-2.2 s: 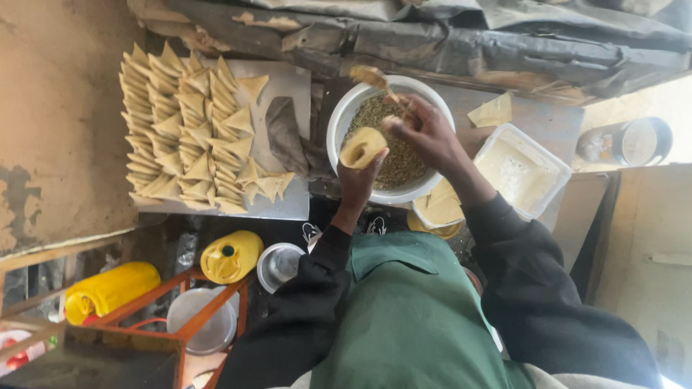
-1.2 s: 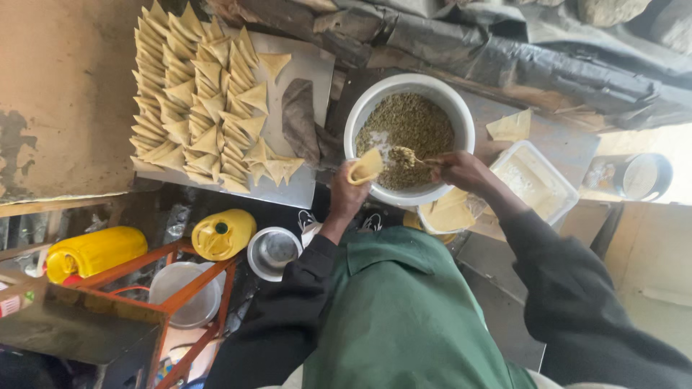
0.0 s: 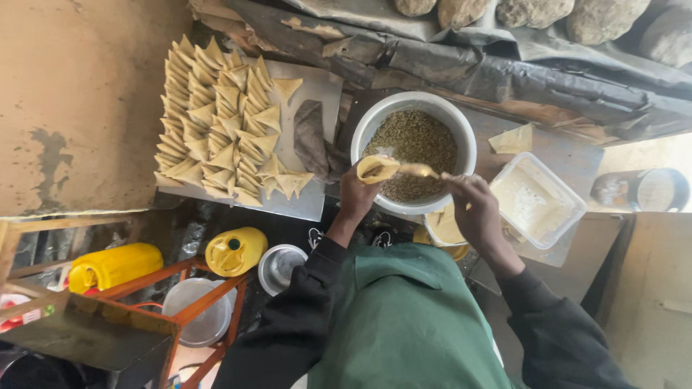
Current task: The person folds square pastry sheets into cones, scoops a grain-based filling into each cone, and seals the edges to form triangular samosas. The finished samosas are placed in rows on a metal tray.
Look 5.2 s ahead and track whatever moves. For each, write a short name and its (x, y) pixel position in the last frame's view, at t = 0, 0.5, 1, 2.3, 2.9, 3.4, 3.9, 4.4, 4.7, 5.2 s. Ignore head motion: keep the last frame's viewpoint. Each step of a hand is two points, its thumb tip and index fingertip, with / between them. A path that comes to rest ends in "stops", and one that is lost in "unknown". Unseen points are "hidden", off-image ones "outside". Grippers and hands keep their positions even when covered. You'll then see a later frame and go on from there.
gold-colored spoon: (432, 174) (416, 188) (409, 170) (435, 160) stops
samosa pastry wrapper: (376, 170) (354, 165) (384, 177) (433, 136) (396, 151) (442, 157) (480, 176) (446, 180) (447, 188) (502, 192)
left hand: (385, 175)/(381, 160) (369, 179)/(367, 163) (389, 190)/(385, 175) (436, 171)/(441, 119) (413, 160)/(418, 150) (433, 147)/(439, 135) (485, 183)/(477, 158) (451, 188)/(445, 165) (455, 192)/(450, 176) (505, 197)/(514, 186)
right hand: (451, 193)/(443, 179) (422, 184)/(425, 183) (440, 188)/(426, 173) (424, 163)/(431, 139) (395, 157)/(391, 129) (469, 180)/(480, 163) (507, 183)/(513, 171) (533, 193)/(538, 180) (529, 196)/(535, 182) (522, 231)/(523, 194)

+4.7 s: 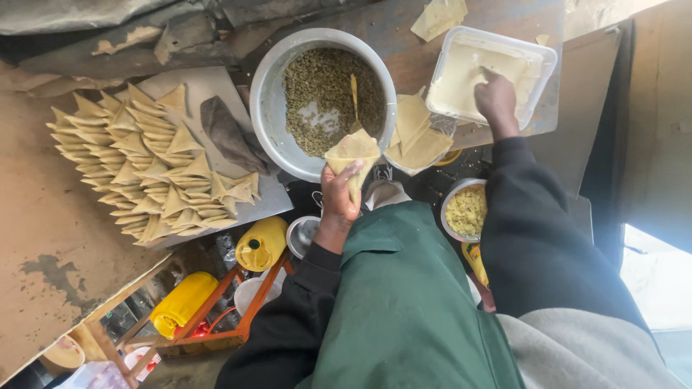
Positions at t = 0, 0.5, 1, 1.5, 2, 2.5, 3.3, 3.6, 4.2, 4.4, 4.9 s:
samosa pastry wrapper: (353, 160) (397, 150) (359, 191) (337, 182) (322, 199) (328, 207) (335, 223) (348, 216) (259, 232) (254, 244) (229, 211)
left hand: (361, 163)/(353, 140) (399, 164)/(409, 141) (355, 213)/(366, 190) (335, 216)/(340, 188) (324, 220)/(331, 190) (340, 221)/(342, 192) (325, 235)/(325, 187) (357, 237)/(357, 204) (263, 257)/(262, 237) (262, 256)/(260, 242) (219, 221)/(223, 211)
right hand: (483, 86)/(487, 62) (444, 185)/(425, 145) (421, 217)/(404, 193) (385, 207)/(347, 184) (373, 240)/(322, 222) (321, 245)/(298, 205) (334, 236)/(307, 198) (330, 225)/(310, 196) (275, 246)/(266, 216) (261, 249)/(249, 228) (227, 215)/(223, 188)

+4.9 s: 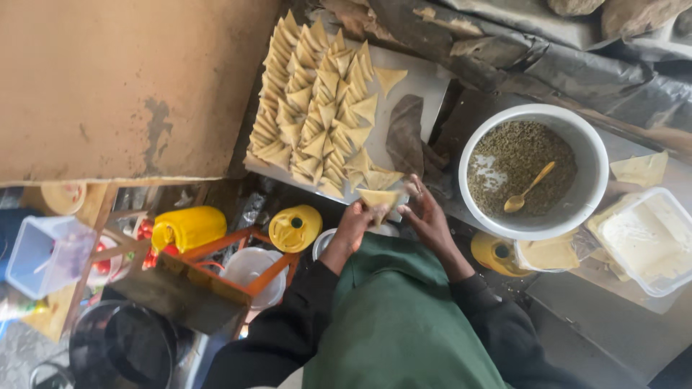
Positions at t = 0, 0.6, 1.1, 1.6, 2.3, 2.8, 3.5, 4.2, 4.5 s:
gold-colored spoon: (529, 188) (529, 188) (529, 188) (529, 188) (529, 188) (543, 189) (519, 155) (471, 193) (511, 196)
samosa pastry wrapper: (378, 202) (352, 139) stops
samosa pastry wrapper: hidden hidden (586, 256) (604, 266) (536, 272) (462, 247) (428, 226) (442, 213) (473, 197)
left hand: (382, 207)/(384, 200) (364, 127)/(359, 121) (484, 251)/(484, 247) (594, 285)/(602, 276) (527, 300)/(526, 278) (486, 251)/(474, 244) (457, 226)/(456, 217) (467, 216)/(451, 203) (484, 207)/(473, 188)
right hand: (403, 208)/(412, 183) (510, 270)/(513, 261) (570, 247)/(576, 241) (583, 316)/(582, 305) (549, 296)/(551, 280) (534, 191)/(522, 185) (531, 168)/(533, 161) (486, 194)/(484, 197) (545, 213)/(534, 214)

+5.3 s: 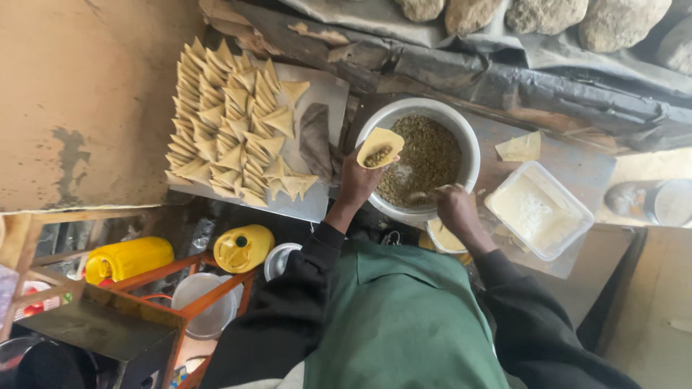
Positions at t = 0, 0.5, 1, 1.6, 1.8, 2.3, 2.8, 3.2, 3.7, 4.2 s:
gold-colored spoon: (430, 194) (417, 181) stops
samosa pastry wrapper: (379, 149) (426, 134) (407, 147) (418, 167) (442, 173) (462, 200) (480, 196) (531, 195) (509, 206) (465, 203)
left hand: (390, 157)/(389, 141) (427, 166)/(424, 123) (415, 176)/(410, 129) (412, 165)/(422, 153) (440, 169)/(444, 159) (473, 204)/(468, 187) (482, 200)/(485, 184) (524, 197)/(535, 189) (506, 212)/(516, 201) (464, 211)/(474, 195)
right hand: (441, 194)/(435, 192) (416, 177)/(413, 165) (408, 162)/(407, 145) (456, 183)/(464, 163) (474, 197)/(482, 178) (497, 208)/(497, 197) (559, 204)/(551, 190) (554, 245)/(561, 210) (534, 236)/(539, 203) (508, 230)/(510, 180)

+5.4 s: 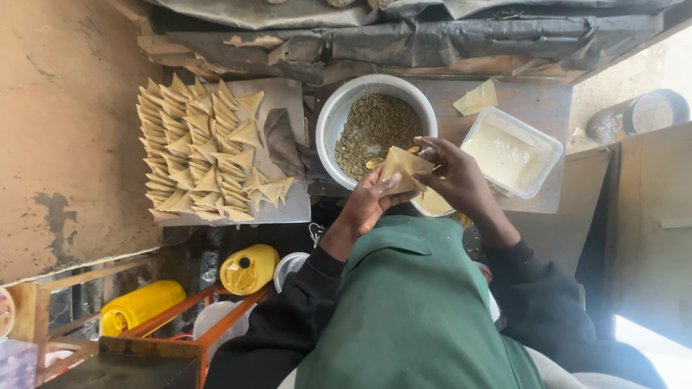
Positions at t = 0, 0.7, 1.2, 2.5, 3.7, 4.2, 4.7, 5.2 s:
samosa pastry wrapper: (402, 172) (426, 195) (413, 173) (351, 173) (255, 151) stops
samosa pastry wrapper: hidden hidden hidden hidden (446, 183) (447, 175) (453, 194) (383, 194)
left hand: (395, 173)/(406, 161) (431, 194)/(446, 189) (418, 186)/(429, 181) (330, 193)/(323, 177) (275, 175)/(273, 167) (438, 199)/(441, 200) (443, 207)/(455, 201) (387, 209)/(386, 194)
right hand: (416, 177)/(416, 136) (432, 164)/(424, 140) (421, 138)/(408, 109) (348, 169)/(331, 148) (423, 185)/(425, 176) (460, 185)/(470, 179) (459, 196)/(464, 179) (387, 209)/(384, 200)

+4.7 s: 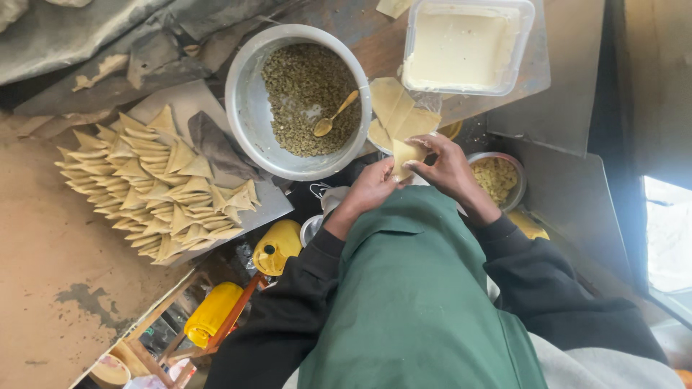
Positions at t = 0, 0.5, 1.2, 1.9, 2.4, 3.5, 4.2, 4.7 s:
gold-colored spoon: (336, 113) (336, 113) (326, 118) (328, 91) (319, 132) (350, 142) (316, 181) (316, 181)
samosa pastry wrapper: (405, 158) (324, 191) (261, 217) (226, 230) (257, 187) (243, 179) (266, 172) (199, 260)
left hand: (398, 177)/(411, 163) (335, 205)/(328, 188) (272, 216)/(254, 210) (238, 212)/(220, 217) (265, 186)/(251, 182) (260, 186)/(234, 166) (290, 192)/(273, 168) (234, 266)/(177, 252)
right hand: (409, 165)/(411, 140) (330, 215)/(322, 207) (307, 116)/(300, 115) (331, 97)/(328, 95) (334, 136)/(324, 142) (354, 143)/(355, 143) (302, 216)/(288, 211) (223, 285)/(192, 299)

